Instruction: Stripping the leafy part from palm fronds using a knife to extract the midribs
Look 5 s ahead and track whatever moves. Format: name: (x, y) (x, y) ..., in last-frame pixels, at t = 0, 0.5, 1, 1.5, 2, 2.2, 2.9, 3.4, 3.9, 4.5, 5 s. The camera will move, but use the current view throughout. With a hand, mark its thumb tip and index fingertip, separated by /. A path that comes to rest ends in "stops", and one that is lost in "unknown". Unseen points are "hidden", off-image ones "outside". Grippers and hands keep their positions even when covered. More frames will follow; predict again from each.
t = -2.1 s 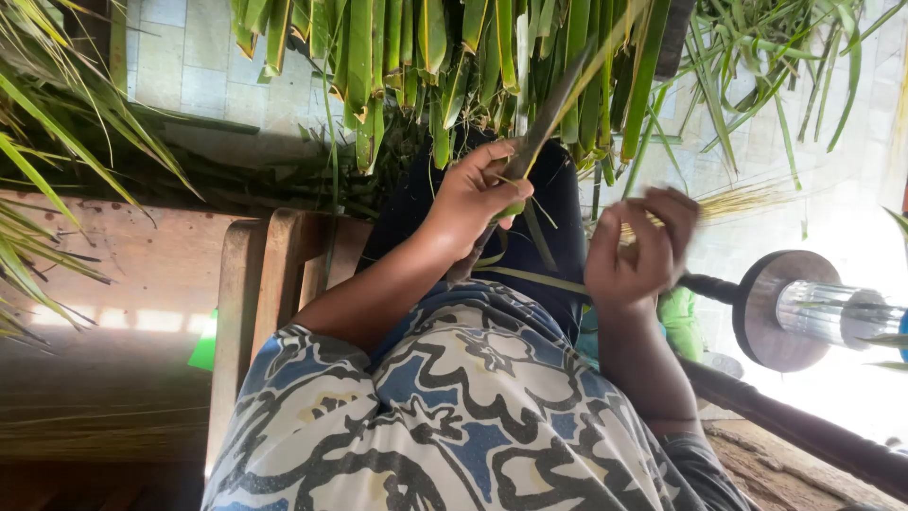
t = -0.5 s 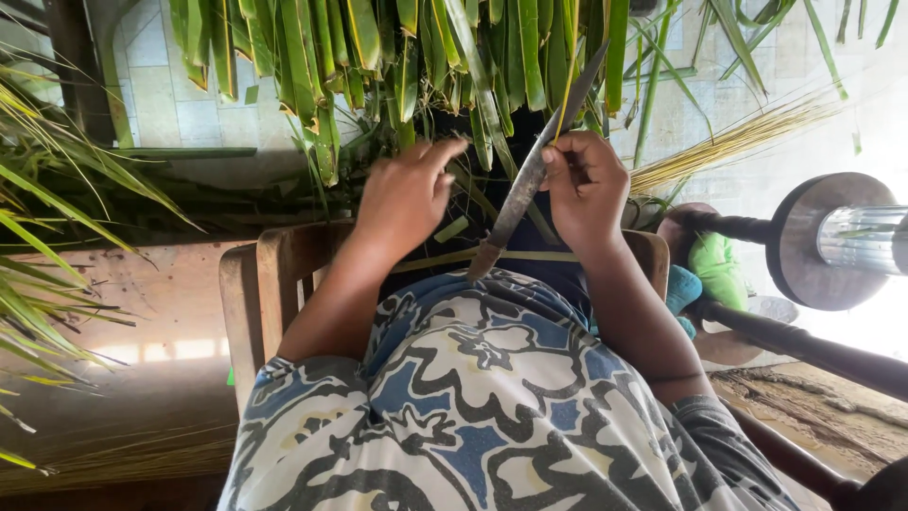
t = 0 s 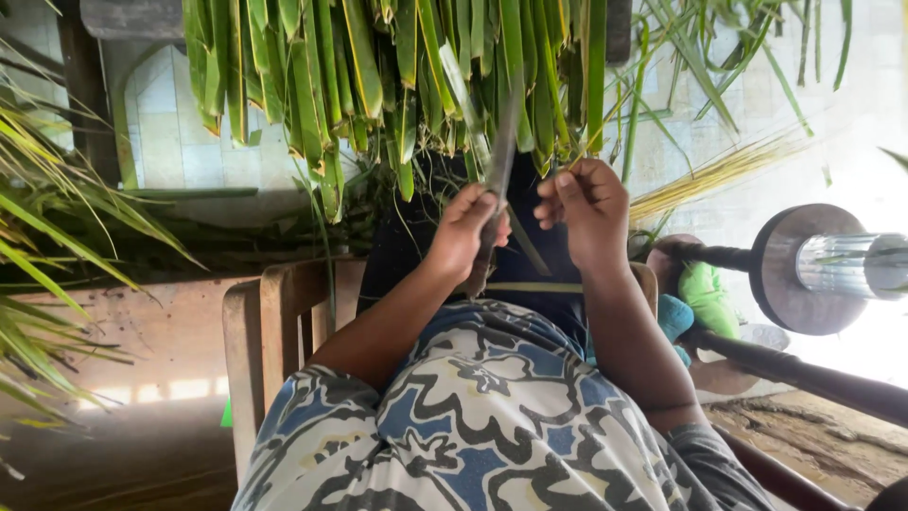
long knife with dark handle: (498, 185) (535, 216) (512, 186) (472, 160) (517, 221) (504, 200) (481, 170) (515, 199) (491, 168) (499, 182) (523, 199)
thin yellow palm midrib: (556, 92) (494, 94) (474, 117) (465, 145) (479, 139) (474, 141) (473, 141) (488, 135) (468, 114) (478, 122) (499, 109)
left hand: (493, 197)/(503, 203) (515, 235)/(537, 177) (494, 209)/(509, 165) (454, 190)/(468, 146) (497, 241)/(523, 198) (485, 222)/(504, 173) (468, 197)/(479, 157) (493, 223)/(514, 183) (476, 195)/(488, 150) (489, 200)/(505, 161) (506, 214)/(522, 177)
right hand: (567, 176)/(561, 177) (536, 202)/(531, 202) (538, 221)/(534, 216) (546, 257)/(546, 251) (545, 252)/(542, 246) (547, 255)/(543, 247) (526, 262)/(522, 253) (537, 238)/(522, 236) (544, 254)/(534, 247) (544, 255)/(535, 256) (542, 241)/(529, 236)

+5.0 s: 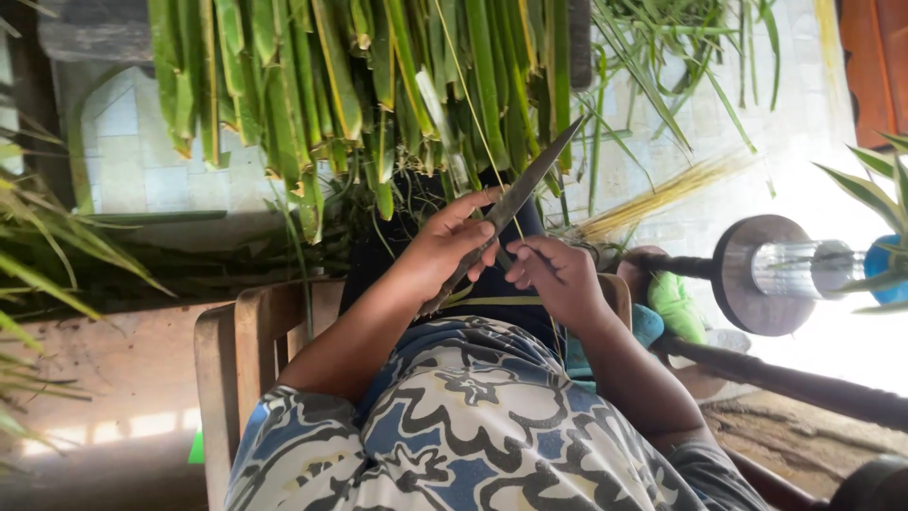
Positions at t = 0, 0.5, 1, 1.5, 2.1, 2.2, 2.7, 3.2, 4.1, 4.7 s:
long knife with dark handle: (502, 213) (460, 170) (349, 131) (458, 188) (475, 194) (463, 189) (411, 178) (412, 177) (528, 244) (535, 250)
thin yellow palm midrib: (477, 128) (445, 125) (502, 145) (557, 163) (552, 174) (556, 172) (571, 157) (600, 161) (677, 165) (667, 192)
left hand: (487, 228)/(501, 192) (452, 186)/(459, 139) (351, 148)/(333, 105) (451, 208)/(459, 171) (469, 214)/(463, 161) (457, 210)/(456, 161) (412, 202)/(409, 166) (412, 204)/(399, 163) (514, 263)/(522, 233) (522, 262)/(529, 243)
right hand: (522, 252)/(509, 248) (568, 257)/(555, 252) (704, 224)/(696, 208) (652, 155)/(653, 146) (603, 180)/(605, 175) (621, 175)/(622, 169) (643, 170)/(646, 169) (649, 166)/(653, 165) (669, 167)/(658, 163) (665, 199)/(663, 195)

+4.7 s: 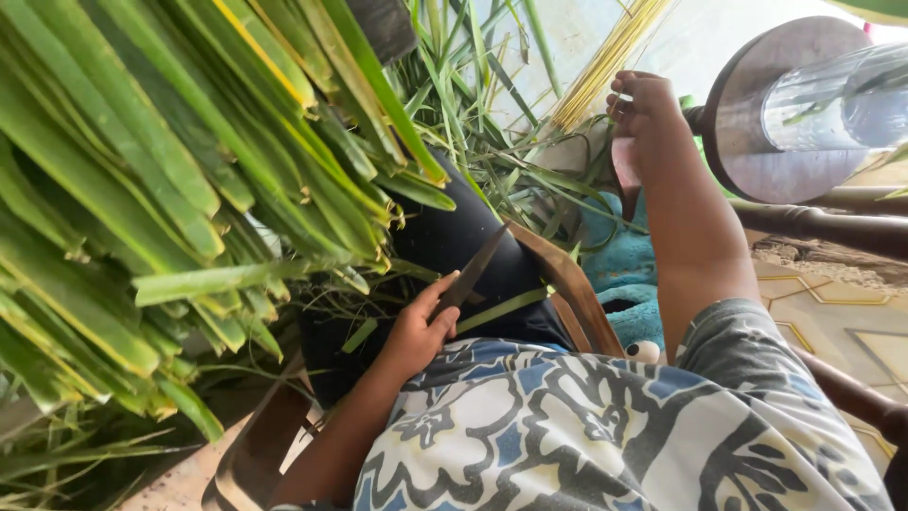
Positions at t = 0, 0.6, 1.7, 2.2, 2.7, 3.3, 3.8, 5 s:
long knife with dark handle: (464, 284) (449, 255) (479, 270) (436, 385) (364, 413) (317, 428) (330, 406) (382, 401)
broad green palm leaflet: (376, 78) (376, 78) (376, 78) (413, 40) (392, 74) (505, 32) hidden hidden
olive-green palm leaflet with midrib: hidden hidden hidden hidden hidden hidden (345, 207) (325, 181)
left hand: (453, 310)/(456, 275) (448, 274)/(446, 250) (477, 292)/(480, 254) (432, 411)/(431, 368) (372, 436)/(347, 404) (327, 464)/(311, 410) (339, 437)/(321, 389) (387, 430)/(373, 381)
right hand: (622, 80)/(617, 75) (624, 60)/(616, 58) (561, 31)/(556, 49) (441, 185)/(451, 165) (469, 172)/(463, 185) (532, 109)/(522, 112) unknown

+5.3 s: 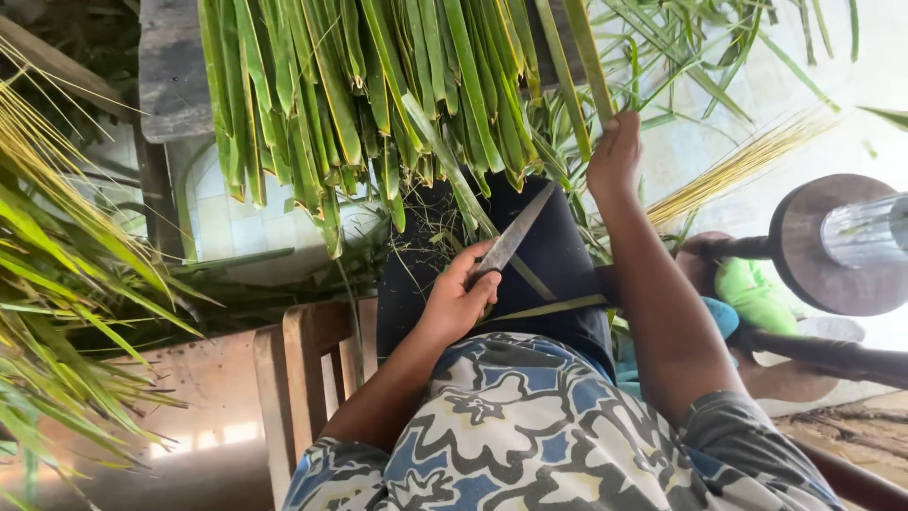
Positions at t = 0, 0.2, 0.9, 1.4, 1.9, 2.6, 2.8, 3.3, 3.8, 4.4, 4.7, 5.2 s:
long knife with dark handle: (497, 255) (500, 239) (542, 229) (530, 260) (531, 231) (497, 177) (506, 183) (531, 197) (504, 184) (524, 190) (519, 187) (426, 145)
olive-green palm leaflet with midrib: (589, 54) (582, 55) (390, 128) (419, 136) (445, 140) (424, 145) (426, 132) (419, 102) (432, 120) (433, 115) (418, 119) (396, 152)
left hand: (493, 275)/(493, 242) (496, 261)/(497, 222) (522, 254)/(535, 213) (502, 275)/(524, 242) (504, 262)/(513, 222) (475, 227)/(472, 185) (484, 235)/(479, 190) (509, 241)/(509, 202) (491, 222)/(492, 183) (507, 235)/(508, 201) (498, 232)/(496, 200) (422, 185)/(428, 164)
right hand: (612, 123)/(608, 123) (604, 148)/(593, 157) (545, 227)/(533, 236) (542, 242)/(562, 271) (538, 244)/(538, 267) (544, 294)/(541, 326) (548, 294)/(539, 319) (522, 255)/(518, 249) (548, 288)/(535, 282) (539, 322)/(537, 278) (552, 288)/(545, 280) (625, 309)/(624, 298)

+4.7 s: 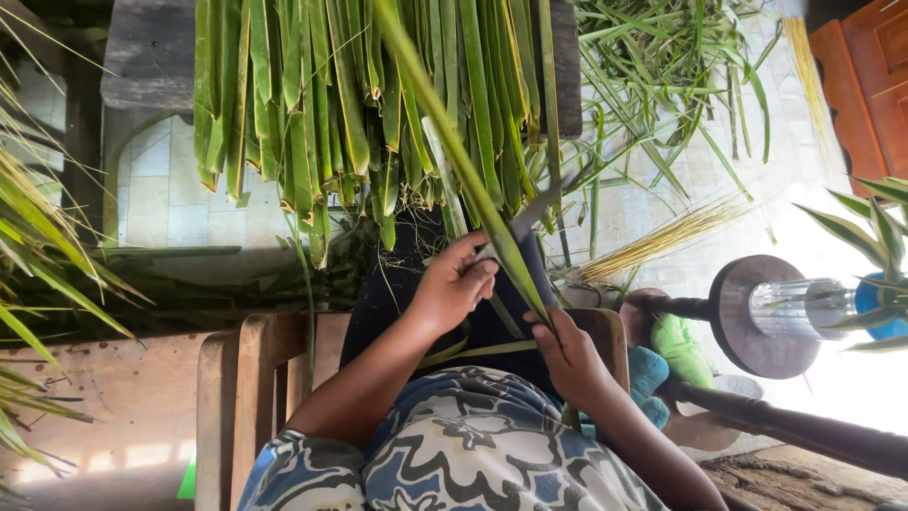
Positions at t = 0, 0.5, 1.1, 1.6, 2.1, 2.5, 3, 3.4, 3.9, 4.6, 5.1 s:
long knife with dark handle: (516, 227) (437, 172) (293, 144) (318, 185) (344, 192) (401, 221) (496, 241) (504, 246) (506, 285) (508, 283) (504, 267)
olive-green palm leaflet with midrib: (454, 149) (428, 176) (482, 221) (779, 183) (767, 176) (689, 139) (506, 127) (415, 151) (438, 168) (446, 175) (479, 165)
left hand: (491, 266)/(491, 235) (426, 210)/(434, 190) (297, 175)/(299, 153) (321, 205)/(325, 187) (347, 221)/(343, 196) (401, 243)/(401, 212) (478, 267)/(482, 217) (492, 269)/(506, 224) (485, 303)/(511, 259) (484, 301)/(507, 265) (488, 277)/(500, 235)
right hand: (537, 328)/(527, 319) (595, 356)/(594, 344) (742, 329)/(736, 324) (763, 224)/(742, 240) (865, 183)/(870, 168) (685, 182)/(679, 179) (555, 226)/(551, 224) (528, 256)/(518, 258) (524, 273)/(520, 275) (514, 273)/(512, 297) (522, 284)/(517, 280)

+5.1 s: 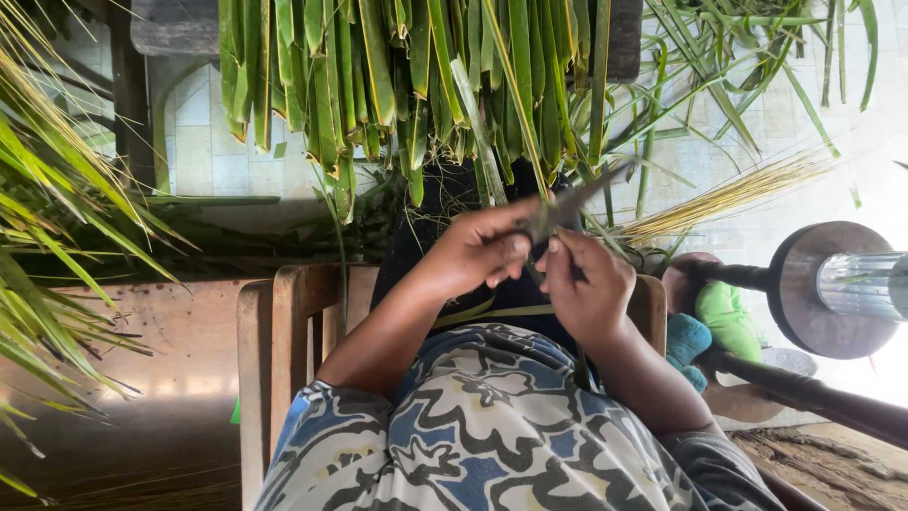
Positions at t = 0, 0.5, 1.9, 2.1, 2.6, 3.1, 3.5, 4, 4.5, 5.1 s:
long knife with dark handle: (539, 224) (548, 235) (523, 181) (531, 179) (519, 122) (518, 86) (510, 75) (488, 53) (445, 29) outside
olive-green palm leaflet with midrib: (516, 106) (536, 111) (514, 138) (519, 134) (518, 107) (527, 103) (537, 132) (530, 132) (528, 169) (750, 260)
left hand: (521, 235)/(537, 189) (529, 262)/(559, 207) (506, 217)/(518, 167) (510, 208)/(523, 161) (507, 157)/(510, 108) (514, 121)/(510, 72) (507, 105)/(503, 53) (491, 76)/(484, 25) (450, 55)/(442, 5) (304, 7)/outside
right hand: (558, 244)/(553, 239) (572, 222)/(558, 232) (558, 245)/(558, 265) (568, 253)/(564, 272) (595, 281)/(579, 307) (611, 324)/(608, 349) (616, 354)/(612, 380) (624, 377)/(622, 397) (634, 381)/(634, 402) (748, 344)/(726, 369)

